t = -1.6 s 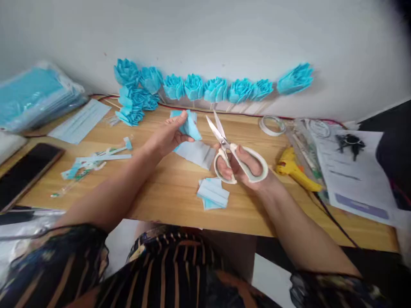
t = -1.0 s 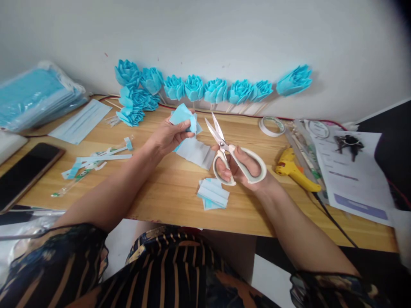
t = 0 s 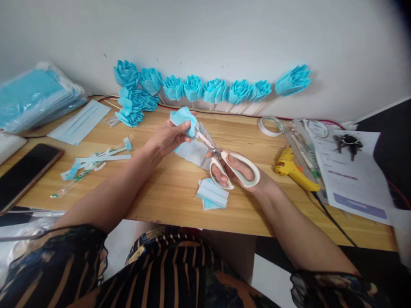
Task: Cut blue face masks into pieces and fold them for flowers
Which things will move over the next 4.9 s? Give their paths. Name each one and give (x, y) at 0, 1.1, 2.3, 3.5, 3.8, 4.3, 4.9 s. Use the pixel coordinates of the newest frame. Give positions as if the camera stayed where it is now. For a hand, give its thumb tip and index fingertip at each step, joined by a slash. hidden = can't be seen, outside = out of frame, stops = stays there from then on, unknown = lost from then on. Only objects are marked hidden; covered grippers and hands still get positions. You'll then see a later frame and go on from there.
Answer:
blue mask piece: (184, 120) (192, 132) (194, 132) (197, 142) stops
left hand: (197, 121)/(196, 113) (204, 143)/(207, 119) (202, 136)/(202, 116) (206, 139)/(201, 141) (208, 138)/(201, 142) (206, 138)/(201, 142) (204, 133)/(199, 138)

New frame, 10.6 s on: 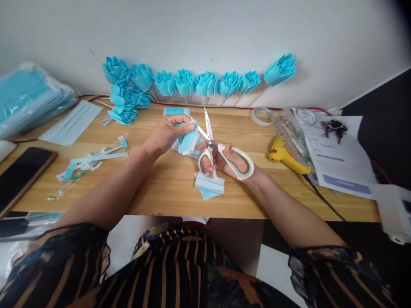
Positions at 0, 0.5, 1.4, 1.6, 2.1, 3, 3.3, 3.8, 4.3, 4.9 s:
white-handled scissors: (217, 151) (217, 150) (216, 149) (217, 147) (238, 124) (237, 131) (239, 135) (245, 137) stops
blue mask piece: (188, 139) (187, 139) (183, 139) (182, 139) (181, 132) (183, 134) (185, 133) (197, 129) (194, 122) (197, 131)
left hand: (197, 126)/(191, 131) (196, 126)/(191, 129) (193, 129)/(190, 129) (194, 130)/(191, 130) (189, 121)/(184, 125) (193, 124)/(185, 127) (194, 119)/(188, 122) (194, 117)/(194, 114) (191, 115)/(189, 126) (197, 120)/(186, 135)
right hand: (229, 142)/(200, 152) (221, 144)/(201, 152) (214, 149)/(199, 154) (215, 147)/(201, 155) (258, 120)/(219, 132) (227, 140)/(226, 124) (232, 139)/(235, 130) (198, 130)/(201, 133) (208, 121)/(207, 119) (202, 127)/(203, 128)

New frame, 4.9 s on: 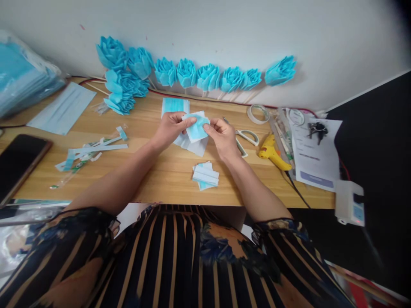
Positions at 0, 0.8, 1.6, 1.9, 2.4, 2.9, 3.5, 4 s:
blue mask piece: (198, 128) (203, 128) (222, 128) (216, 130) (202, 134) (201, 126) (207, 121) (214, 115)
white mask layer: (190, 120) (192, 139) (193, 129) (195, 130) hidden hidden (193, 129) (196, 122)
left hand: (199, 118)/(187, 130) (202, 125)/(185, 135) (198, 116)/(188, 124) (199, 121)/(192, 118) (198, 116)/(196, 115) (196, 121)/(194, 104) (196, 116)/(199, 124) (193, 109)/(196, 119)
right hand: (202, 124)/(203, 124) (201, 126)/(201, 123) (221, 116)/(211, 118) (213, 123)/(207, 120) (200, 130)/(202, 132) (199, 128)/(201, 115) (203, 126)/(206, 119) (216, 115)/(218, 118)

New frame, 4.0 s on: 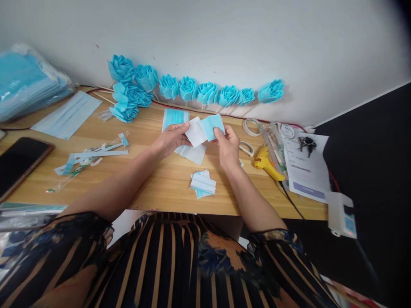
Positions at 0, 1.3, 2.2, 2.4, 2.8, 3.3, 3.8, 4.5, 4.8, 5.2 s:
white-handled scissors: (244, 150) (244, 150) (244, 150) (244, 150) (244, 150) (244, 150) (238, 147) (233, 145) (224, 137) (217, 137)
blue mask piece: (213, 127) (197, 138) (207, 134) (222, 127) (201, 141) (199, 140) (212, 148) (200, 189) stops
left hand: (193, 120)/(196, 130) (199, 132)/(198, 139) (196, 124)/(192, 137) (195, 122)/(192, 135) (198, 127)/(196, 139) (201, 137)/(195, 138) (186, 121)/(187, 126) (191, 126)/(190, 130) (188, 121)/(189, 123) (195, 132)/(196, 126)
right hand: (215, 126)/(216, 130) (200, 138)/(201, 121) (211, 128)/(212, 139) (224, 122)/(221, 128) (201, 136)/(203, 138) (200, 137)/(203, 129) (215, 139)/(209, 131) (233, 151)/(236, 141) (227, 144)/(224, 130) (218, 143)/(212, 132)

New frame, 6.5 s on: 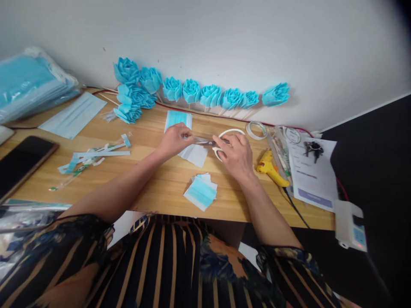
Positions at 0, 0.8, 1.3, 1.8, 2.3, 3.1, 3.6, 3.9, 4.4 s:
left hand: (190, 137)/(192, 141) (195, 139)/(190, 141) (191, 139)/(190, 141) (193, 138)/(191, 140) (189, 139)/(190, 142) (190, 138)/(191, 141) (190, 132)/(194, 137) (195, 136)/(194, 138) (188, 126)/(190, 131)

